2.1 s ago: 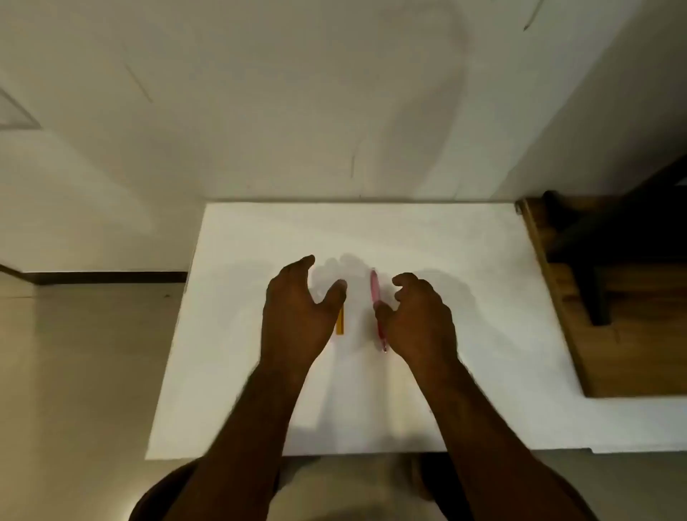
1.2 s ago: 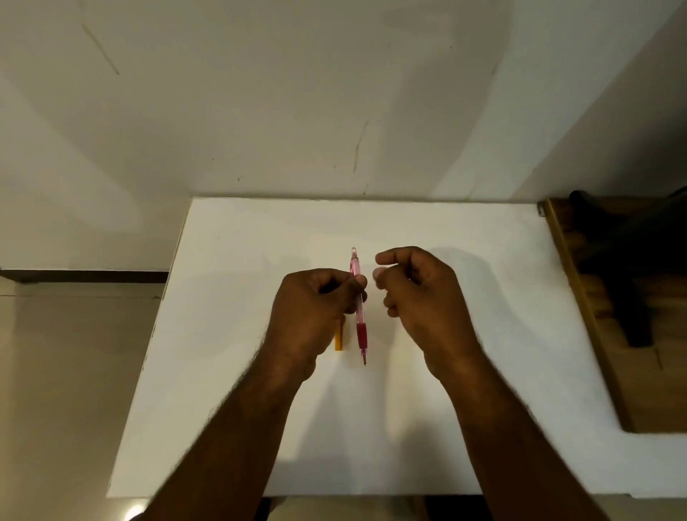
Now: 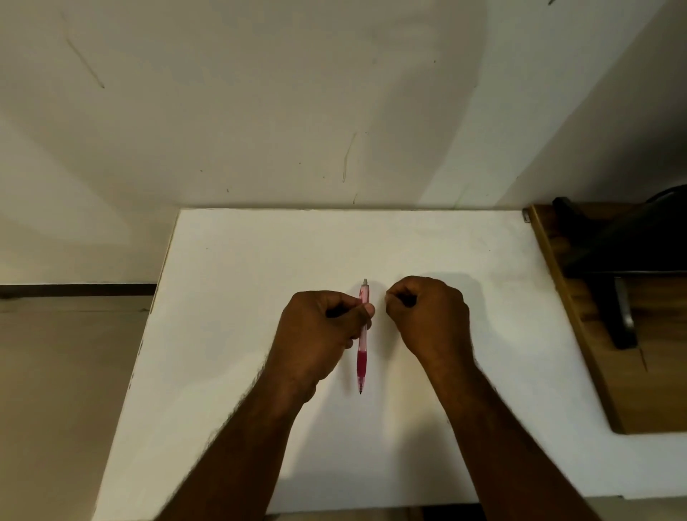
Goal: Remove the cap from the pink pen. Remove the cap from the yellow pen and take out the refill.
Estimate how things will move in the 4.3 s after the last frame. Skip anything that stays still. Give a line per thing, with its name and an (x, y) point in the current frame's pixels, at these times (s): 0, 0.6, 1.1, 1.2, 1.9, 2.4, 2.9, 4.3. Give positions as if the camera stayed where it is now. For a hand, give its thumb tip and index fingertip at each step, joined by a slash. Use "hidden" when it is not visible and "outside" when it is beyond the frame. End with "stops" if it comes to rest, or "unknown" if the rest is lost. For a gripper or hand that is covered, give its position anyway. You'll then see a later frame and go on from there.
pink mechanical pencil: (363, 335) (368, 341) (368, 343) (368, 343) (367, 341) (376, 339) stops
yellow lead refill tube: (331, 341) (331, 341) (331, 341) (331, 341) (331, 341) (331, 341) (330, 322) (323, 314)
left hand: (368, 301)/(371, 316) (377, 307)/(379, 320) (378, 308)/(378, 324) (378, 308)/(378, 323) (368, 306)/(371, 318) (341, 314)/(314, 315) (334, 331)/(320, 331) (331, 325)/(317, 317)
right hand: (391, 290)/(393, 292) (382, 278)/(374, 281) (409, 286)/(411, 302) (408, 286)/(411, 301) (369, 339)/(372, 342) (369, 335)/(380, 339) (368, 294)/(380, 306) (344, 297)/(338, 292)

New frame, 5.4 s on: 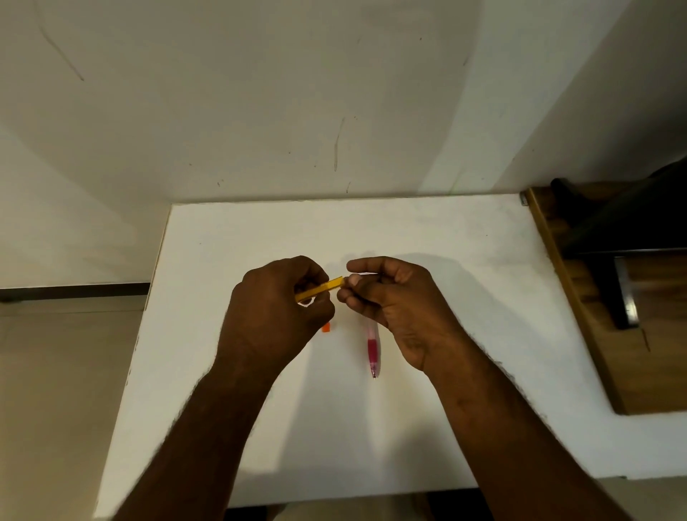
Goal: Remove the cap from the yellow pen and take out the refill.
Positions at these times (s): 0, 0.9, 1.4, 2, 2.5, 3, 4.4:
left hand: (323, 299)/(326, 289) (328, 292)/(333, 274) (328, 294)/(332, 282) (331, 297)/(341, 281) (334, 300)/(338, 291) (330, 294)/(334, 287) (336, 285)/(330, 276)
right hand: (352, 281)/(348, 266) (350, 286)/(342, 273) (365, 269)/(364, 263) (352, 282)/(343, 274) (362, 259)/(348, 262) (387, 245)/(371, 242) (363, 258)/(365, 251)

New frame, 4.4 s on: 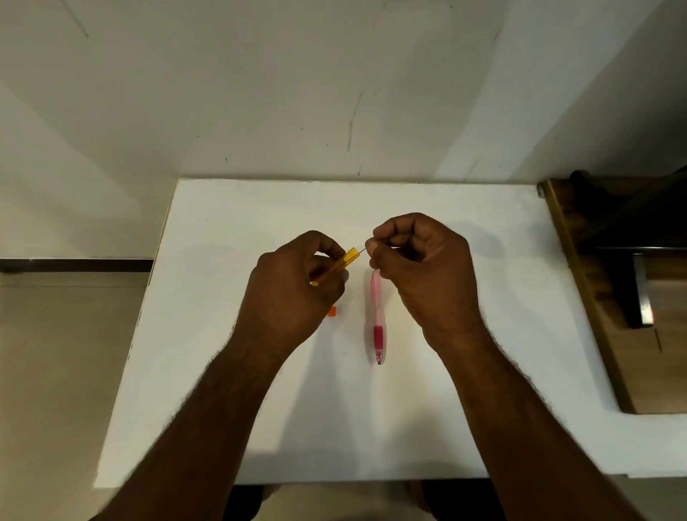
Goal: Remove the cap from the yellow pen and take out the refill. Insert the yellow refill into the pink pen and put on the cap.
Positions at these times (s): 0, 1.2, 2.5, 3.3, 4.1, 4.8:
pink mechanical pencil: (378, 316) (378, 316) (366, 265) stops
small gray eraser plug: hidden (413, 276) (413, 276) hidden hidden (409, 231)
yellow lead refill tube: (334, 267) (290, 300) hidden hidden hidden hidden
thin black pencil lead: (363, 250) (406, 238) (424, 216) hidden hidden hidden
left hand: (345, 269)/(339, 260) (407, 299)/(366, 306) (367, 270)/(357, 260) stops
right hand: (374, 243)/(377, 235) (432, 229)/(439, 216) (453, 208)/(466, 209) (416, 225)/(422, 214) (413, 275)/(412, 277) (413, 231)/(410, 227)

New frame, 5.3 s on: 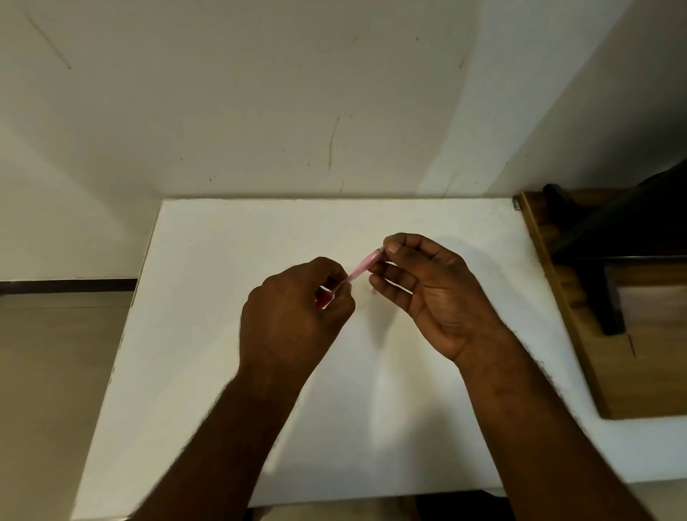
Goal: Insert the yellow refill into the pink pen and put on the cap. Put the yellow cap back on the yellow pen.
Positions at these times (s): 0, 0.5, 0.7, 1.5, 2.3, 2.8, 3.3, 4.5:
pink mechanical pencil: (345, 283) (342, 280) (341, 279) (341, 281) (341, 285) (353, 279) (368, 303) (369, 315)
small translucent pink cap: (374, 289) (374, 289) (374, 289) (380, 248) (375, 256) (371, 238) (364, 250) (360, 269)
left hand: (345, 283)/(341, 281) (341, 284)/(338, 285) (340, 285)/(337, 284) (341, 286)/(338, 286) (338, 291)/(335, 291) (349, 288)/(349, 293) (319, 283)/(331, 279) (305, 304)/(292, 288)
right hand: (387, 250)/(385, 245) (396, 247)/(388, 243) (387, 269)/(390, 262) (388, 248)/(391, 239) (382, 255)/(382, 244) (370, 260)/(374, 234) (358, 272)/(374, 269) (319, 306)/(326, 306)

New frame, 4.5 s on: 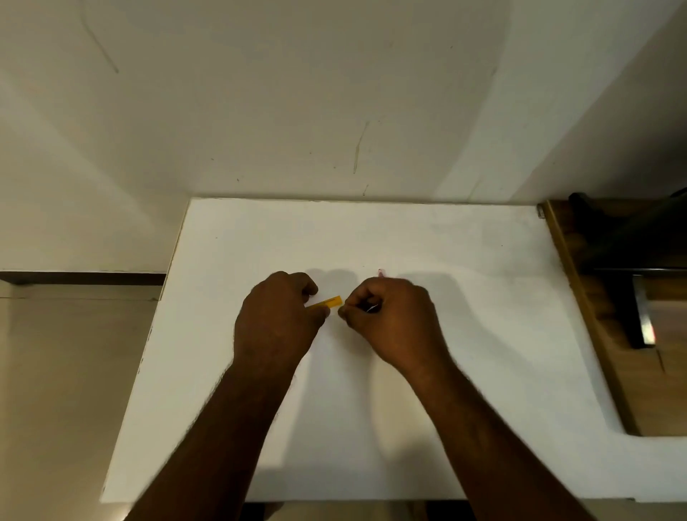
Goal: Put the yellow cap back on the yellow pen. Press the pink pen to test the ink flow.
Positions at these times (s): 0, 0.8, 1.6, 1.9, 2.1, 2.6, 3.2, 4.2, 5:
pink mechanical pencil: (381, 275) (381, 275) (381, 275) (381, 275) (389, 318) (420, 264) (426, 266) (439, 268) (447, 266)
small translucent pink cap: (381, 272) (381, 272) (381, 272) (381, 272) (383, 271) (452, 221) (456, 230) (489, 237) (502, 239)
yellow lead refill tube: (325, 305) (353, 284) (355, 292) (337, 314) (337, 319) stops
small orange cap: hidden (383, 262) (367, 277) (337, 290) stops
left hand: (326, 304)/(314, 288) (355, 289)/(352, 281) (356, 298)/(350, 295) (345, 308)/(330, 310) (347, 312)/(327, 312) (351, 282)/(333, 289) (352, 283)/(345, 287) (354, 279)/(347, 275) (330, 252)/(331, 242)
right hand: (341, 306)/(347, 307) (386, 264)/(389, 255) (380, 276)/(370, 267) (373, 295)/(392, 271) (378, 303)/(393, 280) (457, 220)/(417, 253) (453, 223)/(431, 258) (486, 228)/(464, 253) (496, 234)/(474, 256)

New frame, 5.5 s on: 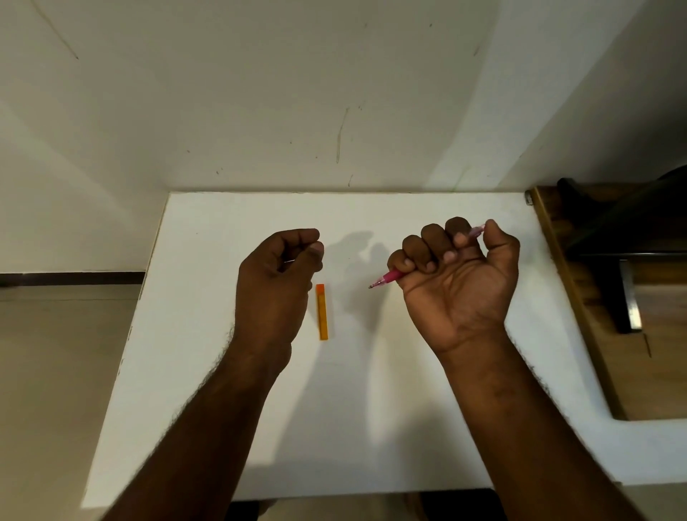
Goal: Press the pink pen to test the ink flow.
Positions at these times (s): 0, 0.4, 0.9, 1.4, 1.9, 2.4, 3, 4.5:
small translucent pink cap: (482, 228) (486, 226) (487, 230) (488, 232) (484, 237) (486, 240) stops
left hand: (312, 246)/(315, 234) (309, 250)/(317, 235) (309, 250)/(317, 234) (314, 250)/(322, 237) (315, 252)/(324, 239) (316, 254)/(325, 241) (318, 255)/(325, 242) (359, 288)/(355, 262)
right hand: (477, 222)/(457, 245) (484, 220)/(453, 242) (486, 221)/(459, 245) (488, 219)/(459, 253) (480, 223)/(461, 256) stops

